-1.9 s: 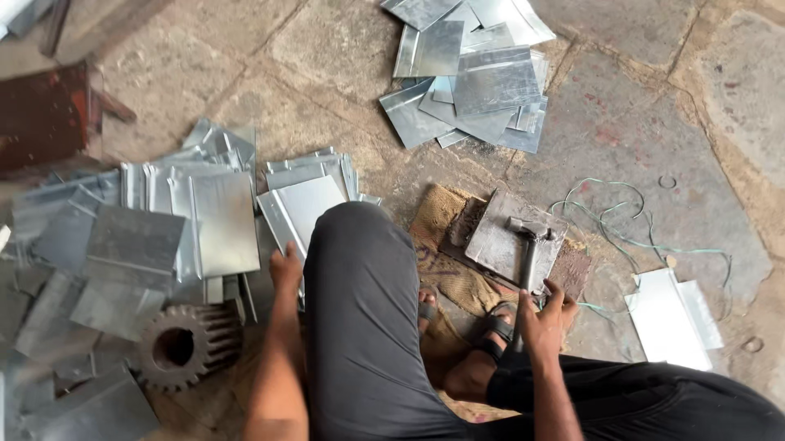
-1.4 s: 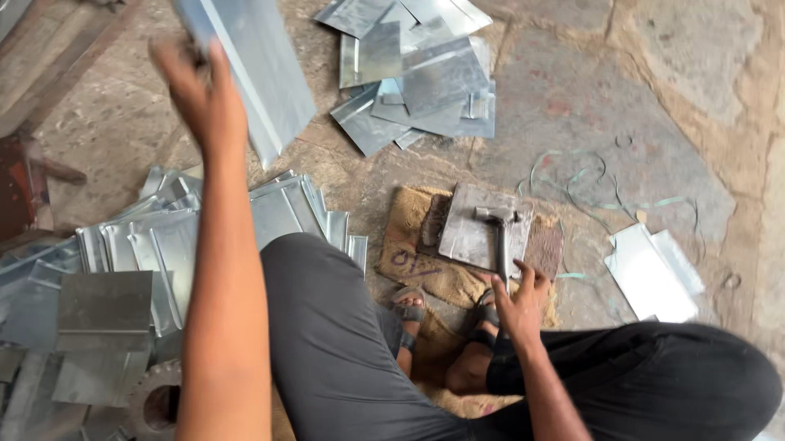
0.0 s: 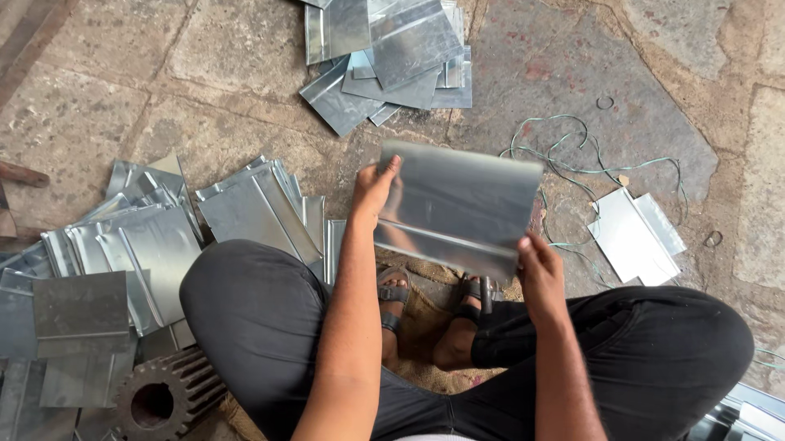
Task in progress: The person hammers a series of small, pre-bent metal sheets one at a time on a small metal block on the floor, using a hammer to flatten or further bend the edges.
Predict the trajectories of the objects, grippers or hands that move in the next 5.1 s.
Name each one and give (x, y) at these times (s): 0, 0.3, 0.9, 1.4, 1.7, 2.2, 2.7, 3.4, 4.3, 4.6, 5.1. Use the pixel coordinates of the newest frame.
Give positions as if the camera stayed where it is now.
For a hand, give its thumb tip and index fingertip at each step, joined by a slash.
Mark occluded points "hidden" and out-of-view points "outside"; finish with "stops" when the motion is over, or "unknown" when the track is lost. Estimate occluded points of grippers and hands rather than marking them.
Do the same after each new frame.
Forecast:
pre-bent metal sheet: (456, 208) (409, 176) (434, 159) (458, 130) (459, 131) (460, 121) (462, 125) stops
hammer: (486, 292) (484, 255) (495, 242) (483, 239) (488, 227) (483, 217) (661, 240) (663, 273) (486, 224) (696, 207) (512, 190)
left hand: (394, 159)/(394, 178) (349, 168)/(355, 185) (398, 166)/(387, 174) (422, 149)/(407, 154) (428, 150)/(419, 155) (429, 145)/(422, 150) (437, 143)/(425, 154) (430, 146)/(420, 155) (426, 149)/(415, 153) (424, 153)/(419, 160) (423, 152)/(413, 157)
right hand: (524, 242)/(517, 234) (492, 257)/(516, 242) (486, 279)/(491, 271) (480, 271)/(484, 278) (507, 263)/(502, 278) (506, 255)/(504, 258) (590, 260)/(558, 251) (593, 264)/(569, 238) (494, 255)/(498, 274) (686, 250)/(643, 227) (530, 238)/(523, 253)

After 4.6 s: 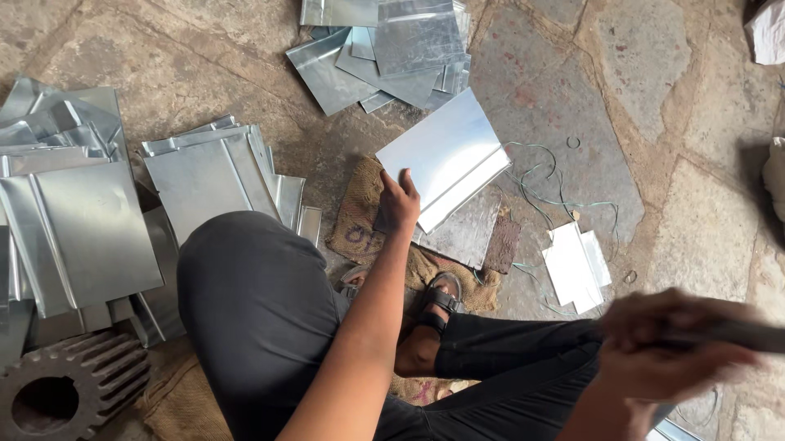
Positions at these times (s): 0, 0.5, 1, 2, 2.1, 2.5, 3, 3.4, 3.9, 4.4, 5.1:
pre-bent metal sheet: (444, 159) (446, 158) (443, 161) (427, 174) (431, 173) (429, 189) (417, 196) (420, 190) stops
hammer: (748, 336) (512, 244) (513, 242) (477, 256) (478, 262) (477, 265) (471, 269) (471, 269) (723, 375) (569, 224) (586, 215)
left hand: (406, 172)/(396, 176) (405, 171)/(391, 171) (404, 178)/(391, 178) (389, 181)/(373, 181) (391, 183)/(373, 185) (393, 208)/(371, 213) (403, 190)/(357, 169) (408, 184)/(366, 168) (409, 180)/(371, 167) (412, 181)/(373, 163) (411, 186)/(375, 167)
right hand: (707, 360)/(653, 321) (513, 291)/(499, 303) (515, 284)/(512, 287) (477, 290)/(465, 305) (474, 291)/(464, 306) (476, 295)/(459, 309) (468, 300)/(451, 313) (465, 292)/(452, 306) (661, 353)/(619, 316) (550, 278)/(535, 291) (558, 285)/(539, 289)

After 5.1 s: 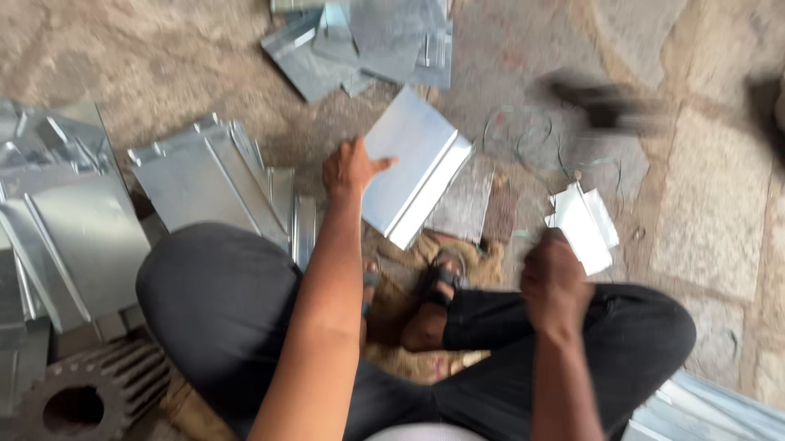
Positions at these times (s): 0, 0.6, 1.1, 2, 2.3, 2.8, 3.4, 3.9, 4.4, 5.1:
pre-bent metal sheet: (411, 165) (413, 172) (414, 172) (409, 173) (409, 183) (411, 185) (409, 184) (405, 180) (412, 177) (413, 175)
hammer: (577, 178) (504, 201) (509, 216) (542, 180) (749, 269) (664, 164) (545, 187) (503, 203) (712, 209) (692, 227)
left hand: (398, 166)/(360, 151) (398, 171)/(360, 156) (396, 170)/(359, 157) (395, 171)/(358, 161) (392, 170)/(355, 161) (392, 173)/(355, 165) (393, 175)/(354, 160) (390, 174)/(354, 168) (393, 168)/(357, 161) (393, 166)/(356, 161)
right hand: (552, 255)/(534, 260) (504, 250)/(494, 267) (512, 239)/(502, 250) (539, 234)/(524, 256) (674, 254)/(624, 235) (620, 221)/(586, 229) (538, 230)/(523, 247) (528, 222)/(510, 236) (637, 247)/(594, 237) (613, 258)/(584, 248)

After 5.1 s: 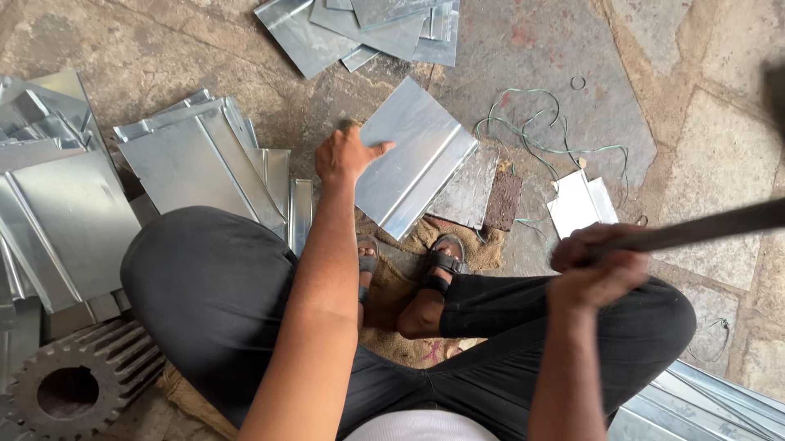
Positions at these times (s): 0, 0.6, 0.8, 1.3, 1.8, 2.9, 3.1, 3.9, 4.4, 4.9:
pre-bent metal sheet: (412, 157) (413, 156) (415, 153) (415, 156) (415, 147) (418, 146) (412, 141) (415, 138) (413, 144) (412, 131)
hammer: (705, 227) (743, 255) (530, 204) (738, 294) (663, 173) (522, 212) (638, 178) (724, 268) (502, 219) (519, 234)
left hand: (391, 147)/(353, 140) (392, 143)/(354, 139) (393, 145)/(356, 141) (393, 141)/(355, 142) (392, 137)/(355, 131) (395, 136)/(360, 145) (393, 134)/(356, 142) (386, 127)/(354, 143) stops
right hand: (619, 256)/(589, 242) (675, 264)/(634, 247) (529, 230)/(520, 237) (660, 285)/(615, 266) (612, 252)/(589, 263) (497, 242)/(487, 264) (598, 257)/(577, 269) (670, 289)/(647, 257) (503, 263)/(493, 282) (502, 277)/(500, 280)

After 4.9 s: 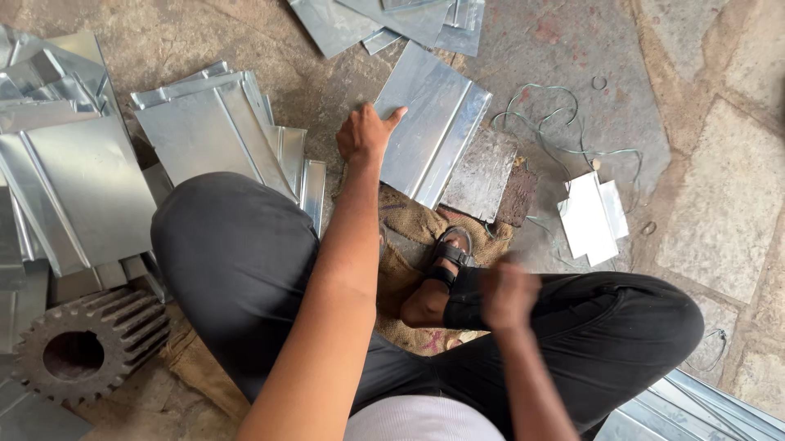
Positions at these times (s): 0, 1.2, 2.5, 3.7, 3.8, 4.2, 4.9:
pre-bent metal sheet: (428, 125) (421, 117) (409, 121) (492, 115) (482, 126) (428, 184) (440, 167)
hammer: (530, 233) (699, 329) (474, 260) (497, 283) stops
left hand: (404, 114)/(371, 128) (392, 106)/(365, 124) (383, 111)/(359, 119) (446, 131)/(438, 113) (427, 129)/(419, 115) (385, 149)/(403, 135) (450, 181)/(432, 148)
right hand: (510, 274)/(507, 277) (649, 325)/(593, 300) (478, 284)/(462, 296) (492, 290)/(479, 301) (490, 291)/(480, 303) stops

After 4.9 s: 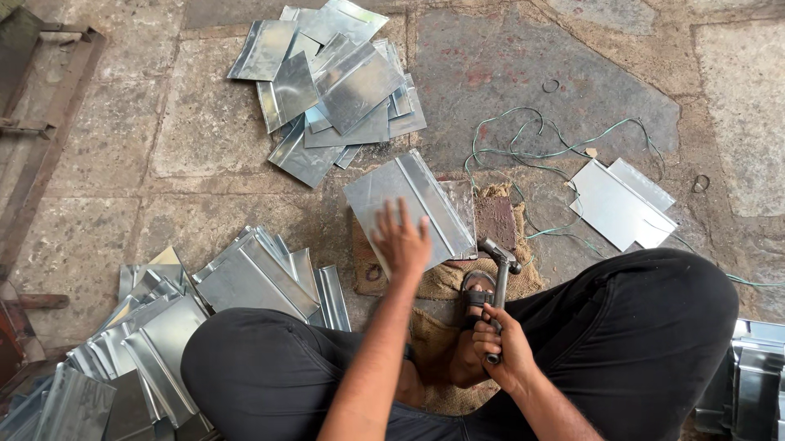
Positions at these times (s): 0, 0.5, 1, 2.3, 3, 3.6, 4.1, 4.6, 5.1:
pre-bent metal sheet: (410, 211) (411, 192) (415, 187) (414, 187) (415, 188) (416, 186) (413, 192) (417, 201) (418, 202)
hammer: (500, 292) (506, 272) (641, 336) (601, 200) (624, 203) (506, 216) (492, 245) (546, 215) (513, 202)
left hand: (423, 218)/(397, 199) (432, 202)/(424, 180) (432, 201)/(431, 176) (432, 198)/(427, 171) (433, 201)/(430, 173) (435, 202)/(430, 174) (413, 190)/(373, 176) (404, 207)/(368, 201) (406, 206)/(372, 202)
right hand: (492, 304)/(491, 316) (495, 313)/(499, 322) (604, 336)/(611, 299) (555, 243)/(545, 239) (566, 235)/(546, 226) (498, 242)/(503, 245) (491, 266)/(498, 273) (531, 256)/(519, 255) (513, 235)/(506, 243)

